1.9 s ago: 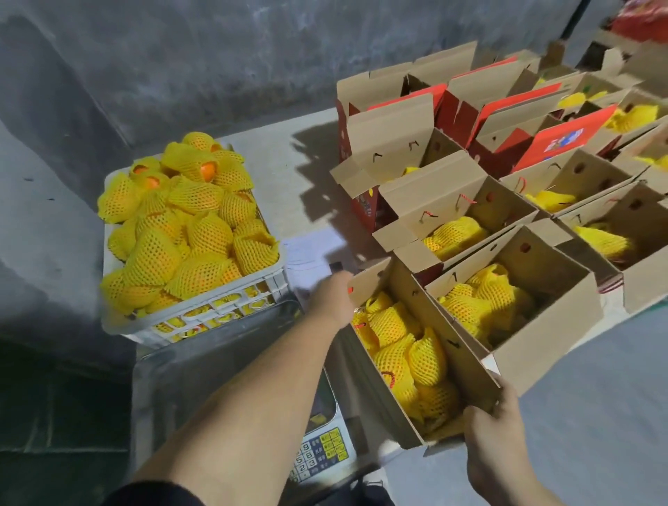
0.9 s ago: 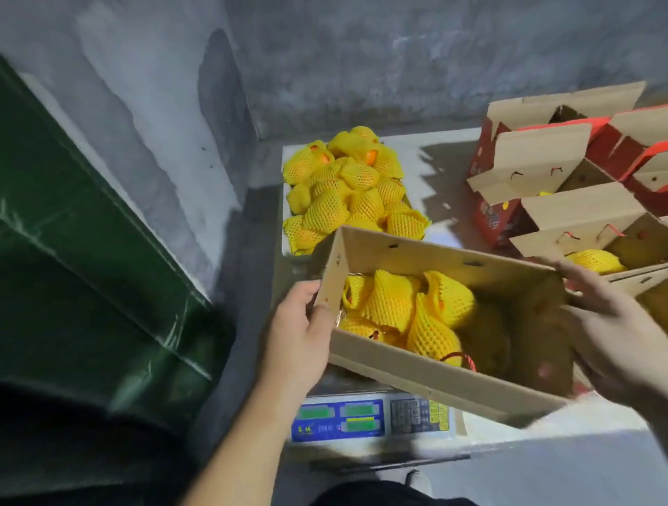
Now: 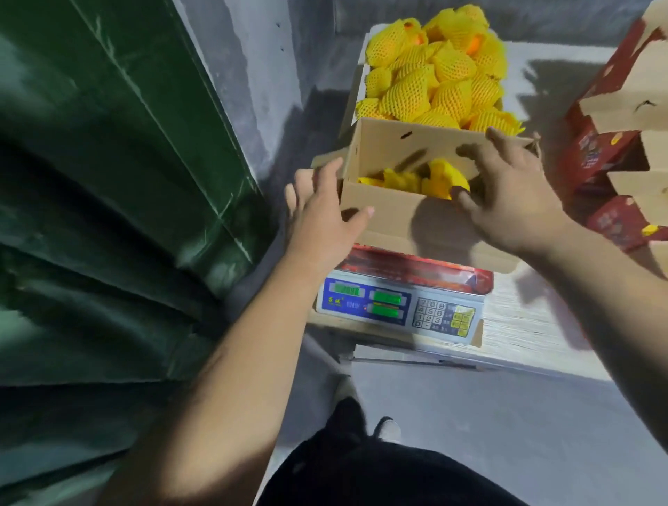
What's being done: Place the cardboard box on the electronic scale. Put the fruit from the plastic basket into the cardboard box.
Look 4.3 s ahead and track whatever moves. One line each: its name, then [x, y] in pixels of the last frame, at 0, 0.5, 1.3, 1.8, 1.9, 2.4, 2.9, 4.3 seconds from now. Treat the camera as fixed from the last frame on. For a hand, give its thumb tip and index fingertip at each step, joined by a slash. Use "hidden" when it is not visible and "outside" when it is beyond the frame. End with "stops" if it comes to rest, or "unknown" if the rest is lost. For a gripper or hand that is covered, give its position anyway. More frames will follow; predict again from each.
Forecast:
orange in yellow foam net: [495, 123] [495, 123] [495, 123] [495, 123] [495, 123] [494, 123] [488, 122] [421, 157]
left hand: [369, 208]/[339, 164] [328, 250]/[336, 238] [346, 235]/[351, 227] [385, 178]/[396, 174] [401, 162]/[411, 155] [465, 102]/[473, 94] [451, 110]/[462, 95] [372, 174]/[380, 172]
right hand: [458, 196]/[461, 156] [395, 267]/[385, 242] [386, 263]/[371, 238] [425, 205]/[407, 179] [436, 183]/[421, 159] [501, 115]/[513, 79] [485, 123]/[504, 103] [388, 205]/[388, 162]

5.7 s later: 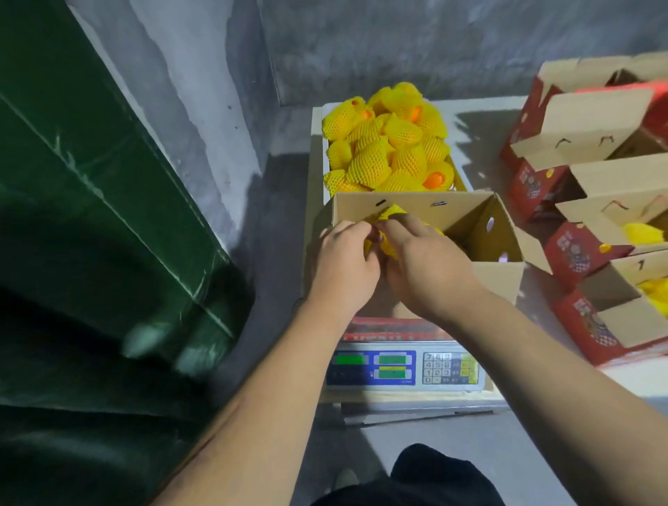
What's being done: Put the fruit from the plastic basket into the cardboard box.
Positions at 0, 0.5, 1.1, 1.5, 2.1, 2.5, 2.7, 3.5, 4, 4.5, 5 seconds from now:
orange in yellow foam net: [371, 165] [371, 165] [381, 140] [387, 164] [355, 266] [355, 266] [355, 266] hidden hidden hidden hidden
orange in yellow foam net: [408, 162] [408, 162] [408, 162] [408, 162] [408, 162] [408, 162] [408, 162] [408, 162] [400, 159] [426, 152] [451, 241]
left hand: [365, 245]/[372, 243] [390, 160]/[382, 146] [390, 158]/[360, 146] [384, 147]/[375, 173] [339, 266]/[345, 259] [346, 265]/[353, 263] [348, 267]/[358, 260] [402, 186]/[402, 180] [410, 168]/[411, 166] [422, 188]/[397, 146] [375, 250]/[374, 227]
right hand: [383, 252]/[378, 226] [420, 165]/[416, 138] [390, 169]/[390, 129] [375, 196]/[375, 149] [359, 260]/[343, 234] [365, 264]/[353, 242] [365, 267]/[359, 254] [415, 172]/[407, 157] [389, 174]/[410, 155] [424, 136]/[411, 138] [438, 249]/[467, 204]

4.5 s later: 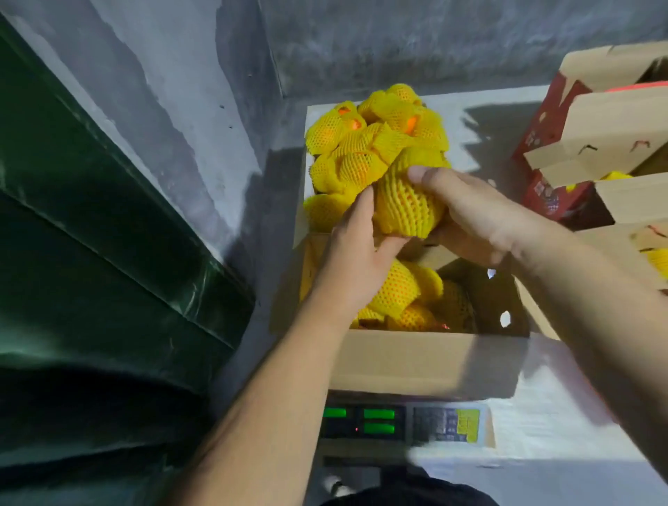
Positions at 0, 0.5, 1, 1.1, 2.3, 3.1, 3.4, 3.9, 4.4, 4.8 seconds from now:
orange in yellow foam net: [409, 193] [444, 291] [465, 300] stops
orange in yellow foam net: [433, 198] [433, 198] [433, 198] [433, 198] [433, 198] [426, 193] [398, 171] [365, 269] [336, 267] [336, 267]
left hand: [406, 235]/[376, 181] [343, 320]/[344, 287] [319, 346]/[327, 318] [318, 348]/[328, 324] [394, 200]/[403, 194] [407, 200]/[410, 194] [382, 202]/[383, 195] [300, 284]/[323, 260] [290, 326]/[309, 305] [291, 341]/[306, 314]
right hand: [404, 177]/[389, 179] [426, 306]/[463, 249] [327, 351]/[337, 307] [326, 354]/[338, 311] [433, 189]/[421, 165] [438, 208]/[425, 171] [398, 203]/[397, 143] [358, 312]/[361, 233] [327, 342]/[337, 278] [311, 353]/[311, 309]

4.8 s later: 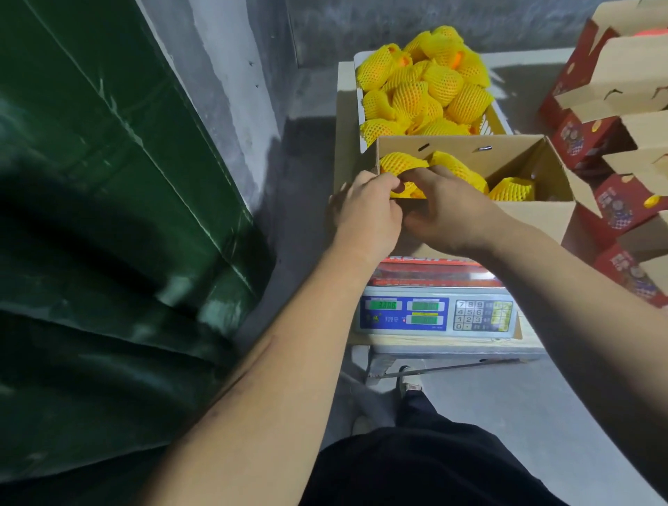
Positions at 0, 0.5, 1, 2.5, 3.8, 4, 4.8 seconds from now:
orange in yellow foam net: [443, 128] [443, 128] [443, 128] [439, 142] [502, 176] stops
left hand: [388, 195]/[397, 179] [397, 194]/[408, 190] [425, 165]/[434, 168] [454, 138]/[435, 112] [409, 184]/[417, 174] [410, 187]/[416, 176] [419, 121]/[423, 118]
right hand: [402, 209]/[398, 178] [411, 193]/[408, 170] [445, 166]/[436, 144] [435, 109]/[431, 117] [427, 193]/[423, 167] [425, 194]/[421, 170] [426, 123]/[422, 105]

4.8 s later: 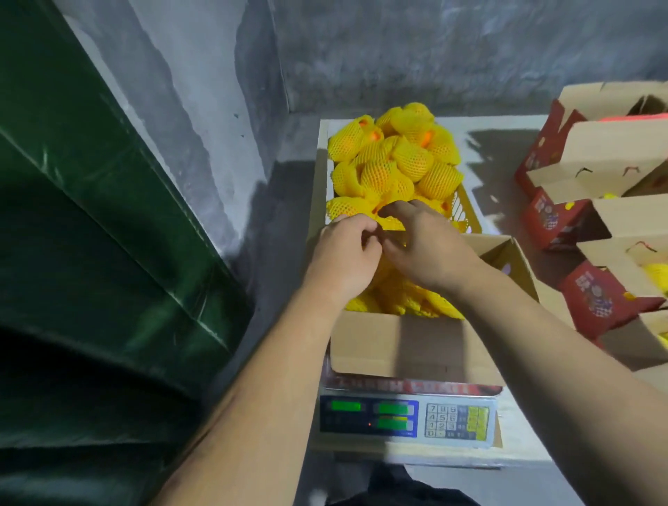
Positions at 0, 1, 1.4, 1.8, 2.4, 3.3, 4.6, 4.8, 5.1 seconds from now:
orange in yellow foam net: [350, 209] [373, 186] [409, 250] stops
left hand: [373, 235]/[380, 228] [352, 227]/[354, 212] [337, 293]/[347, 278] [325, 331]/[334, 316] [344, 347]/[355, 333] [355, 267]/[364, 262] [416, 185]/[421, 182] [413, 189]/[417, 185] [411, 192]/[415, 188]
right hand: [382, 235]/[379, 212] [361, 209]/[379, 160] [377, 287]/[395, 237] [342, 334]/[343, 284] [361, 340]/[353, 308] [374, 317]/[365, 271] [414, 190]/[425, 153] [416, 190]/[423, 154] [411, 187]/[415, 149]

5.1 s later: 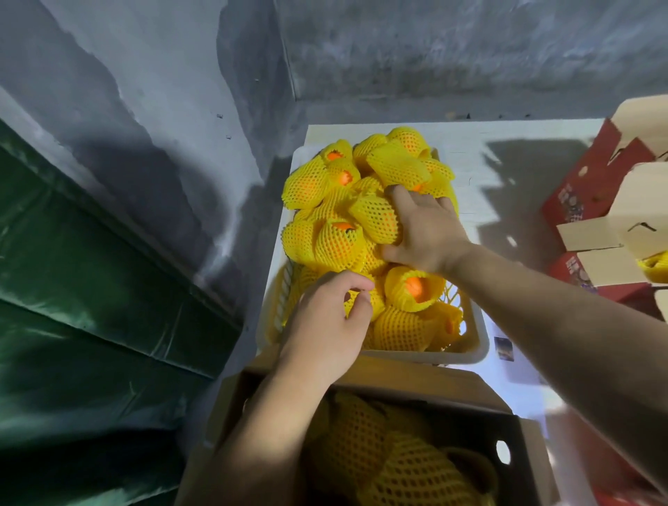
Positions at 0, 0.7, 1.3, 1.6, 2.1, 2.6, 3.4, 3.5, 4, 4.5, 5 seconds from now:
orange in yellow foam net: [341, 175] [341, 175] [342, 164] [343, 159] [336, 172] [339, 148] outside outside outside stops
left hand: [365, 291]/[373, 281] [325, 262]/[330, 252] [318, 269]/[328, 262] [319, 270]/[331, 264] [336, 298]/[335, 287] [333, 290]/[337, 276] outside/[245, 462] outside/[213, 485] outside outside outside
right hand: [380, 255]/[389, 201] [304, 217]/[300, 176] [312, 205]/[310, 163] [335, 185]/[330, 157] [329, 194]/[335, 162] [337, 174]/[346, 129] outside/[281, 422] outside/[280, 458] outside outside outside

